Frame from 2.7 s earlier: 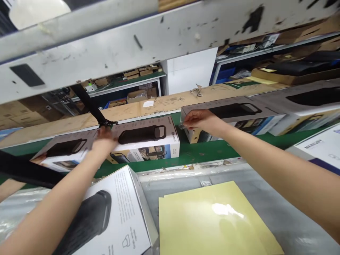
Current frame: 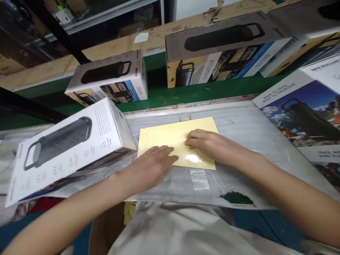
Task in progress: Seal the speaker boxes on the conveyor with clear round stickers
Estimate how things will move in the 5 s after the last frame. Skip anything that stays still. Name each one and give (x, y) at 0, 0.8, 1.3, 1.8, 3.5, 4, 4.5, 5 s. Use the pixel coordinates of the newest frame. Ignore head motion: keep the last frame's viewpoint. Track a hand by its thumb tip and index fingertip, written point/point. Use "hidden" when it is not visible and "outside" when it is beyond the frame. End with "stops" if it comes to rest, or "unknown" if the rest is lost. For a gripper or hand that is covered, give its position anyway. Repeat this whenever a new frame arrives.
white speaker box: (69, 152) (69, 152) (69, 152) (69, 152) (69, 152) (81, 150) (79, 151) (75, 151)
yellow sticker sheet: (177, 144) (176, 142) (176, 143) (181, 143) (185, 149) (175, 148) stops
clear round sticker: hidden hidden hidden hidden (181, 95) (101, 90) (104, 100) (106, 97)
left hand: (168, 169)/(182, 162) (175, 153)/(180, 151) (174, 153)/(181, 150) (173, 155)/(183, 150) (161, 172)/(177, 172) (100, 102)/(115, 115) (100, 98)/(116, 113) (99, 98)/(115, 113)

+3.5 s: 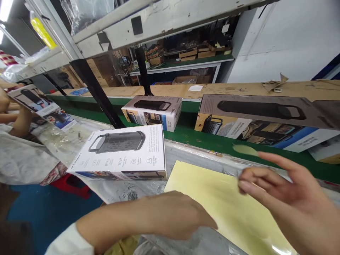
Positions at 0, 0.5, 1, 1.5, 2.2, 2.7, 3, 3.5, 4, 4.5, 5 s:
white speaker box: (122, 151) (128, 152) (126, 152) (125, 152) (123, 153) (98, 158) (112, 166) (117, 166) (129, 162) (126, 156) (102, 146)
yellow sticker sheet: (228, 209) (216, 200) stops
clear round sticker: (245, 149) (171, 119) (165, 124) (168, 123) (180, 139) (134, 120) hidden hidden hidden hidden hidden
left hand: (194, 219)/(215, 233) (164, 126)/(164, 138) (163, 123)/(165, 136) (163, 123)/(165, 136) (163, 145)/(164, 147) (103, 186)/(110, 183) (85, 160)/(94, 152) (84, 161)/(90, 154) (85, 161)/(90, 154) (81, 155)/(87, 149) unknown
right hand: (247, 179)/(256, 155) (162, 139)/(176, 123) (158, 139)/(170, 127) (161, 141)/(175, 125) (166, 150)/(188, 141) (133, 127)/(139, 122) (68, 151)/(80, 144) (80, 152)/(73, 146) (96, 148)/(85, 155) (142, 132)/(135, 123) (125, 169)/(142, 147)

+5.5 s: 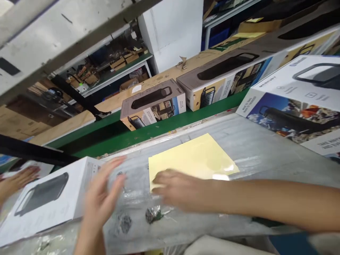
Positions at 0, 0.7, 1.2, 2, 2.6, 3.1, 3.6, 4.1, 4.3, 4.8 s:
yellow sticker sheet: (191, 163) (177, 164) (171, 172) (175, 177) (174, 173) (171, 173) (172, 177) (173, 176) (173, 176) (183, 176)
left hand: (119, 175)/(120, 162) (159, 161)/(169, 162) (174, 177)/(181, 176) (178, 183)/(181, 181) (179, 183)/(181, 181) (179, 176)/(184, 174) (180, 178)/(184, 175) (181, 178)/(184, 175) (181, 178)/(183, 176) (178, 180)/(183, 180)
right hand: (159, 202)/(156, 196) (197, 156)/(194, 160) (183, 154)/(180, 158) (185, 156)/(187, 165) (187, 156)/(188, 164) (195, 152)/(181, 141) (194, 161)/(181, 161) (195, 160)/(183, 163) (198, 160)/(183, 160) (206, 135)/(208, 120)

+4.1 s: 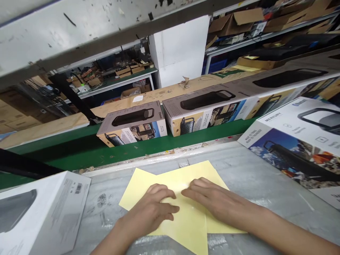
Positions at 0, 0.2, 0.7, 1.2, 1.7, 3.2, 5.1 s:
white speaker box: (133, 125) (133, 125) (133, 125) (134, 129) (124, 132) (105, 130) (80, 141)
yellow sticker sheet: (166, 207) (166, 206) (177, 207) (156, 193) stops
clear round sticker: hidden hidden (208, 148) (152, 138) (78, 120) hidden (114, 126)
clear round sticker: hidden hidden (209, 179) (152, 158) (91, 136) hidden hidden
left hand: (176, 217)/(179, 212) (176, 217)/(179, 213) (172, 218)/(178, 219) (105, 122)/(102, 126) (103, 135)/(102, 138) unknown
right hand: (195, 196)/(180, 196) (198, 196)/(180, 193) (210, 168)/(213, 150) (158, 152)/(155, 133) (89, 133)/(82, 120) (116, 125)/(114, 105) (114, 126)/(116, 119)

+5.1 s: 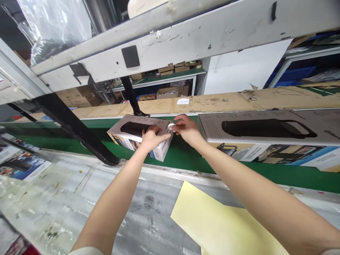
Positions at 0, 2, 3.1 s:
white speaker box: (141, 136) hidden (128, 136)
yellow sticker sheet: (210, 223) (213, 225) (202, 219)
right hand: (172, 128)/(174, 121) outside/(274, 243) outside

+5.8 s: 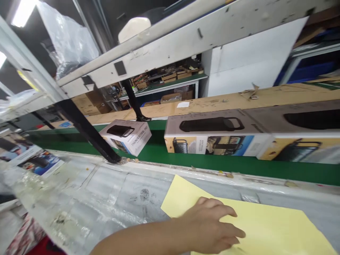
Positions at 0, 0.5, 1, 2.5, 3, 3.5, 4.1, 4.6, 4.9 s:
white speaker box: (212, 135) (212, 135) (197, 130) (186, 132) (166, 133) (159, 138) (164, 139) (158, 136) (156, 137)
white speaker box: hidden hidden hidden hidden hidden (178, 107) (145, 114) (141, 111) (141, 111)
yellow sticker sheet: (210, 216) (213, 227) stops
clear round sticker: hidden hidden hidden hidden hidden (212, 136) (212, 153) (197, 131) (191, 121)
left hand: (240, 244)/(239, 235) (210, 174)/(212, 170) (169, 130)/(169, 125) unknown

